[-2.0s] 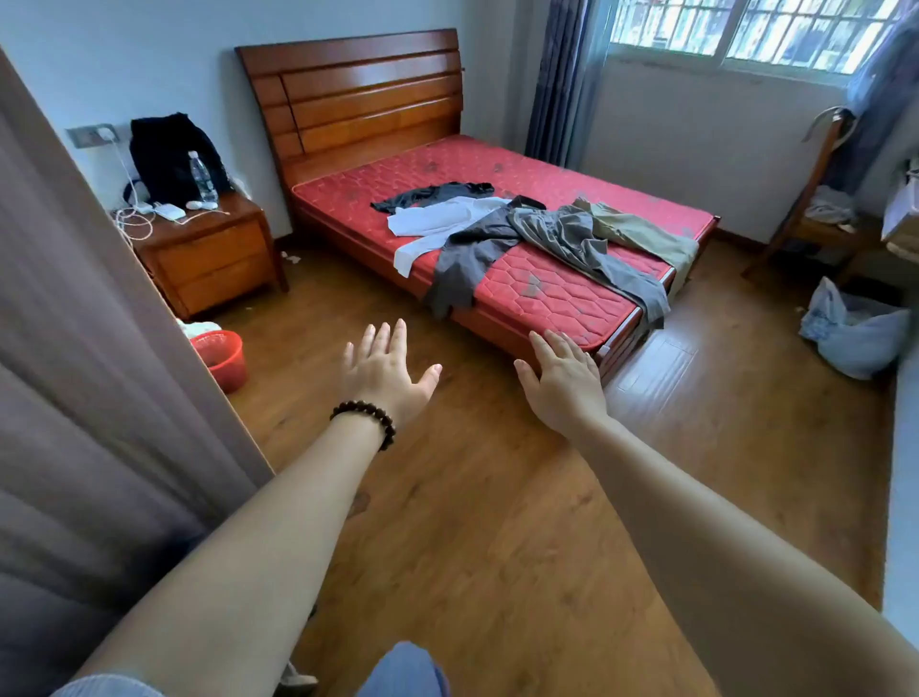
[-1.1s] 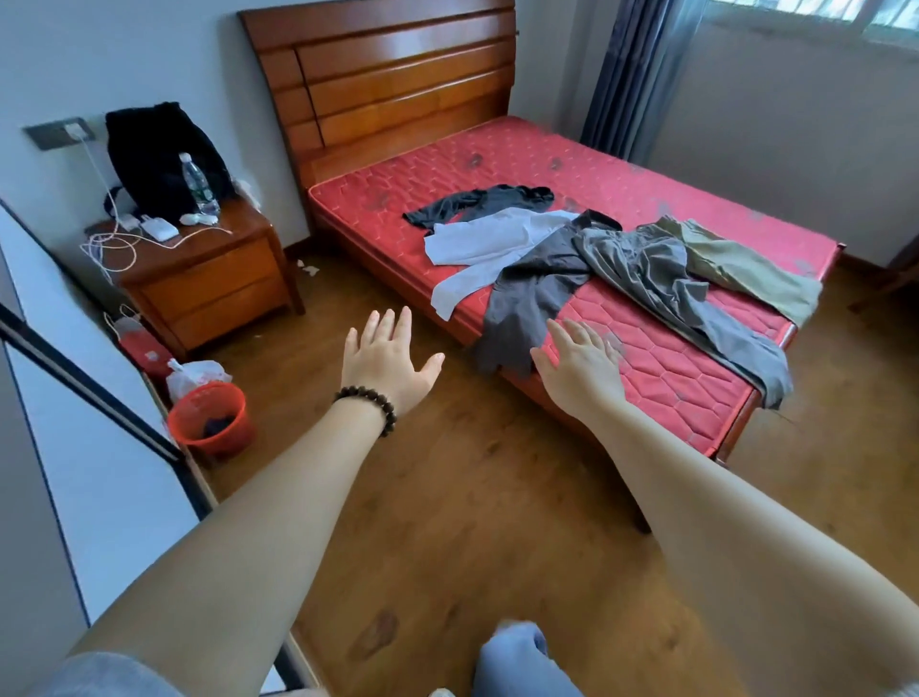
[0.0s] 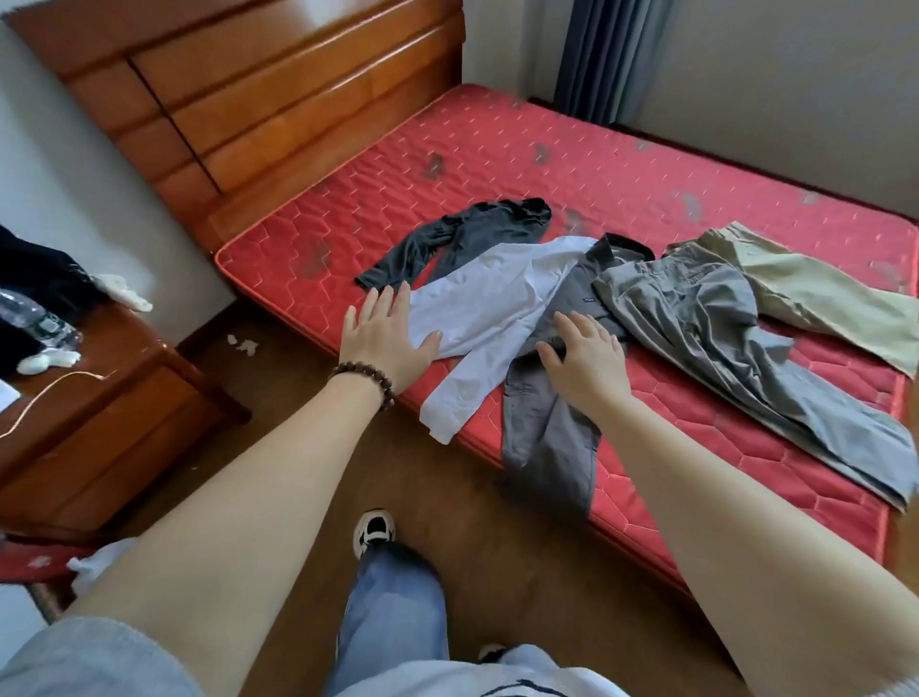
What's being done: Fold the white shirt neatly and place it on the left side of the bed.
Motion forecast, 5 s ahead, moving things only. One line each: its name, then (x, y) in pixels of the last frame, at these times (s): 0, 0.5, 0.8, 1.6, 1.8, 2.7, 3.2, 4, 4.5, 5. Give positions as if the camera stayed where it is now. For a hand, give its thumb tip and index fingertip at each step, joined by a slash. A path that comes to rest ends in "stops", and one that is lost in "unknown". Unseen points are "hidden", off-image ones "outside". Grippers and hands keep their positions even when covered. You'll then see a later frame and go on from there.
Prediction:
white long-sleeved shirt: (488, 305) (488, 305) (488, 305) (488, 305) (488, 305) (499, 299) (471, 279) (465, 297) (466, 298) (473, 164)
left hand: (435, 327)/(400, 279) (410, 223)/(400, 187) (414, 208)/(412, 175) (484, 197)/(484, 177) (494, 210)/(495, 190) (495, 249)/(496, 253) (429, 230)/(427, 231) (471, 251)/(463, 238) (477, 249)/(466, 243) (485, 99)/(476, 100)
right hand: (542, 341)/(559, 311) (491, 255)/(518, 242) (484, 234)/(512, 225) (523, 218)/(542, 219) (539, 232)/(557, 233) (542, 264)/(538, 266) (472, 243)/(468, 245) (483, 254)/(508, 244) (512, 258)/(512, 257) (537, 121)/(541, 125)

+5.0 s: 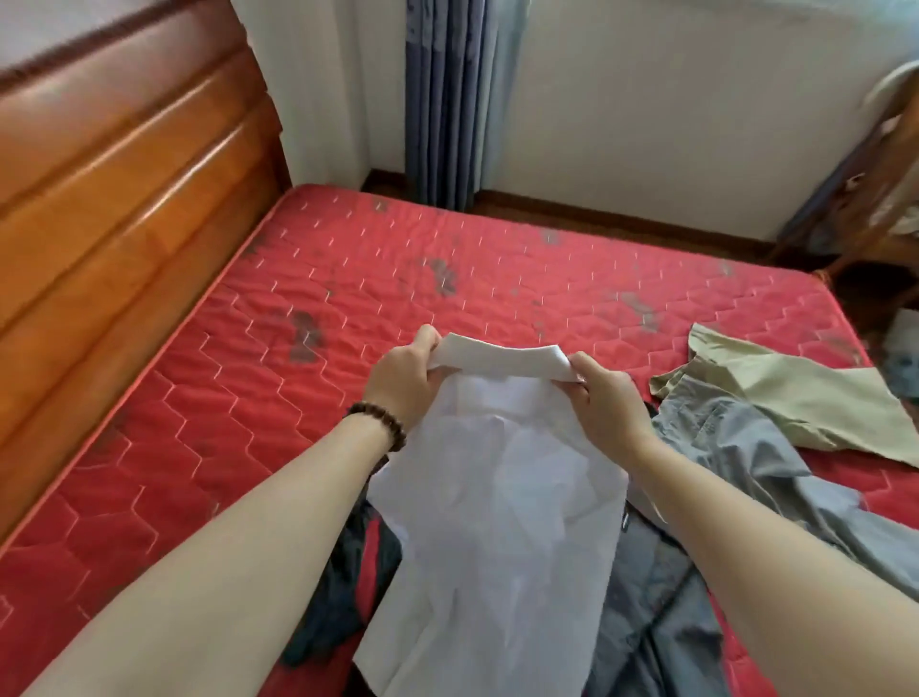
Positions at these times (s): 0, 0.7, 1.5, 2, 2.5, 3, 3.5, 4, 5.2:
white long-sleeved shirt: (495, 525) outside (777, 117) (735, 242) hidden hidden hidden hidden hidden
left hand: (455, 357)/(434, 356) outside unknown

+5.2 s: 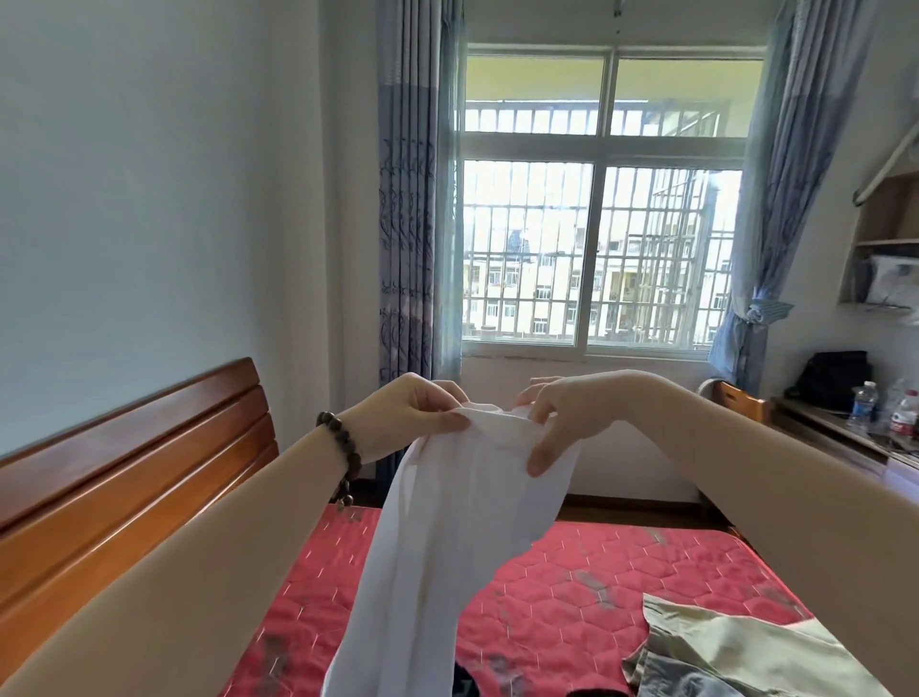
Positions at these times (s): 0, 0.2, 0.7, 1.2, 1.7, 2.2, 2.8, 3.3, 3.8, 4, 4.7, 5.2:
white long-sleeved shirt: (438, 539) (435, 546) (505, 548) (517, 541) (518, 566) (534, 563) (486, 556) (489, 501) outside outside outside outside
left hand: (468, 419)/(477, 431) (442, 432)/(447, 444) (454, 495)/(440, 498) (465, 495)/(454, 504) (465, 538)/(460, 556) (418, 509)/(411, 523) (395, 442)/(400, 448) (409, 469)/(410, 473) outside outside outside outside
right hand: (518, 471)/(523, 453) (502, 467)/(525, 458) (523, 375)/(504, 361) (568, 347)/(557, 340) (576, 345)/(573, 338) (601, 378)/(602, 371) (562, 405)/(558, 405) (579, 439)/(583, 434) outside outside outside outside

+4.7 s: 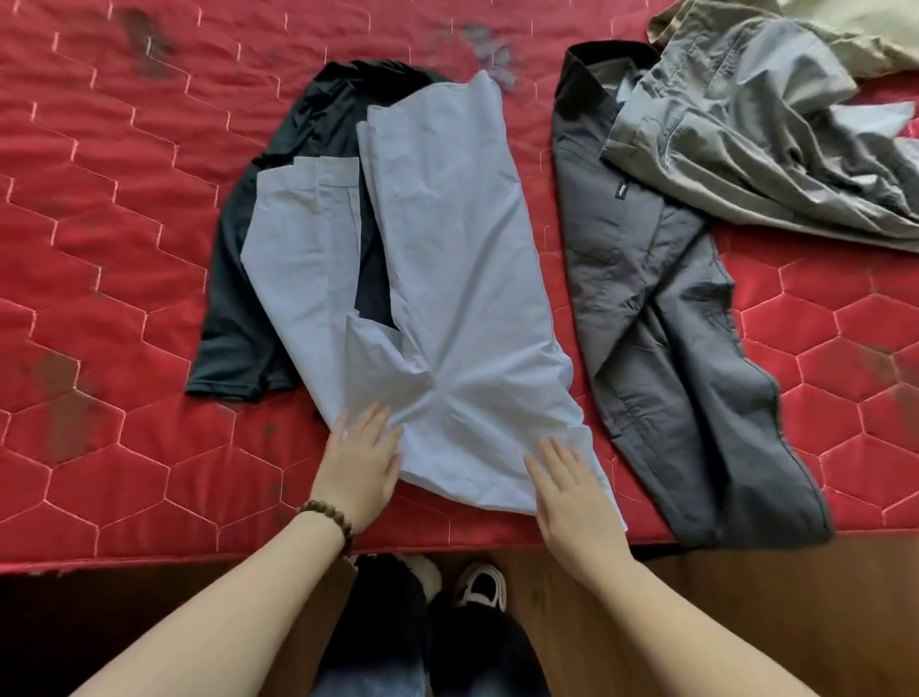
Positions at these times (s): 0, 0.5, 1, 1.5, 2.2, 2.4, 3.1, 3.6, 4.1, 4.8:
left hand: (387, 468)/(392, 439) (462, 427)/(459, 390) (446, 311)/(428, 268) (437, 203)/(424, 167) (386, 128)/(377, 102) (448, 162)/(443, 125) (468, 252)/(458, 211) (489, 402)/(482, 352) (417, 380)/(424, 344) (302, 236)/(279, 184)
right hand: (550, 513)/(535, 467) (499, 431)/(531, 393) (480, 315)/(490, 279) (476, 205)/(483, 172) (497, 128)/(503, 91) (449, 161)/(447, 128) (475, 245)/(489, 218) (489, 379)/(504, 350) (480, 380)/(482, 336) (331, 232)/(341, 199)

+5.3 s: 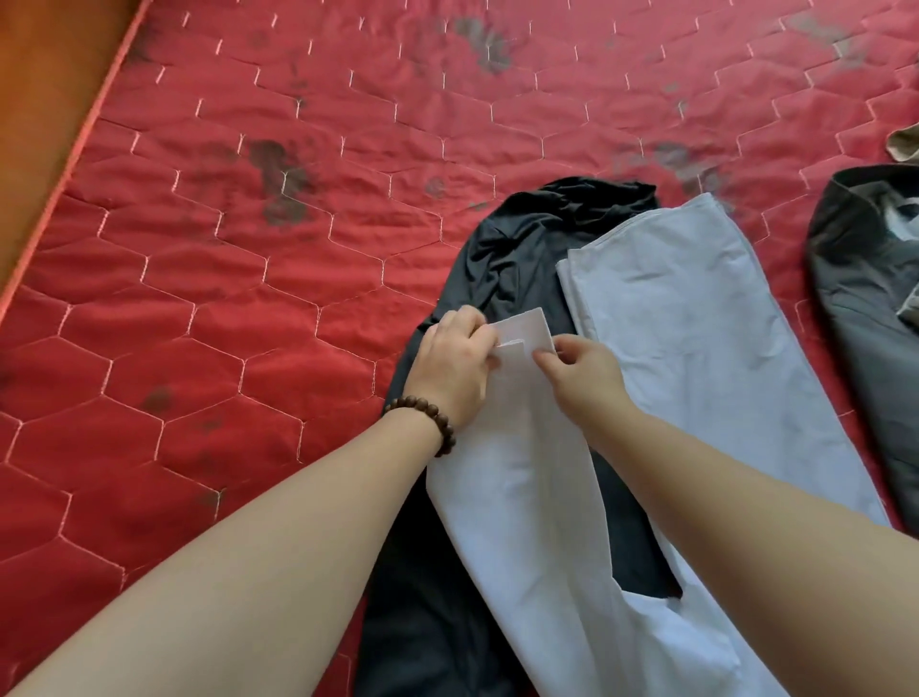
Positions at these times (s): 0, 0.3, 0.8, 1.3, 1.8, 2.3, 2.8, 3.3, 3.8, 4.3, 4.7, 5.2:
white long-sleeved shirt: (675, 481) (695, 494) (729, 542) (745, 610) (736, 633) (734, 613) (726, 638) (699, 670) outside outside outside outside
left hand: (483, 354)/(487, 346) (470, 354)/(492, 354) (239, 488)/(313, 449) outside outside/(37, 647) (195, 630)/(188, 597) (162, 597)/(162, 549) (157, 592)/(145, 541) (74, 605)/(96, 584) (33, 618)/(116, 589) (172, 612)/(166, 602) (158, 641)/(152, 644)
right hand: (538, 351)/(534, 369) (507, 353)/(492, 363) (493, 638)/(474, 572) outside outside outside/(603, 640) (561, 662)/(595, 590) (450, 645)/(491, 576) (142, 661)/(161, 577) (180, 636)/(174, 599) (185, 662)/(197, 581) outside/(234, 555)

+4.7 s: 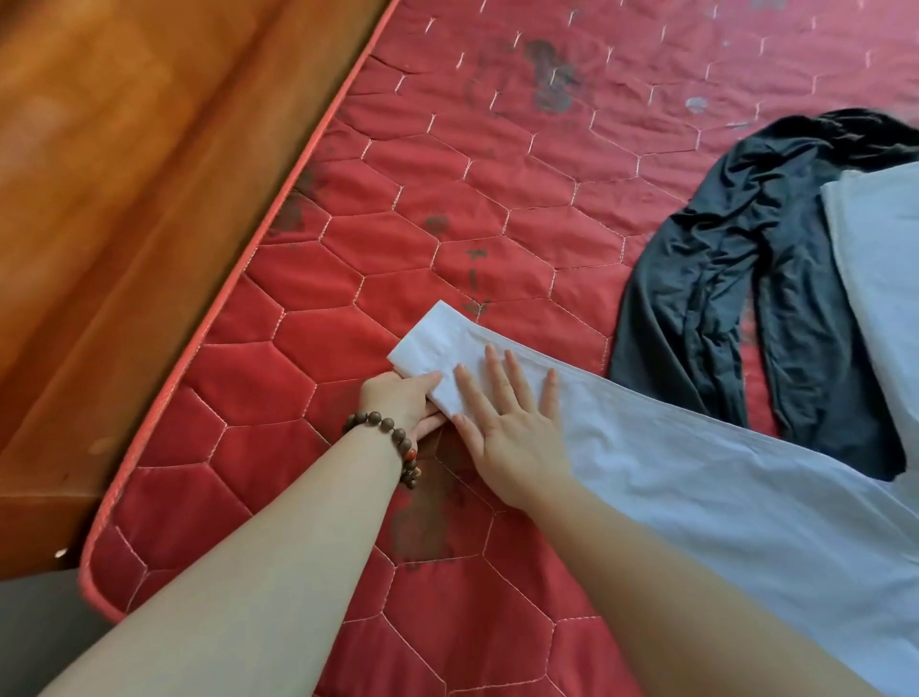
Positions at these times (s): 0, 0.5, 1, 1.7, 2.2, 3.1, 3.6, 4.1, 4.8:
white long-sleeved shirt: (783, 525) outside outside outside outside outside outside outside outside
left hand: (443, 377)/(439, 369) (627, 281)/(630, 277) outside outside outside outside outside outside outside
right hand: (461, 411)/(466, 360) (566, 363)/(630, 273) outside outside outside outside outside outside outside

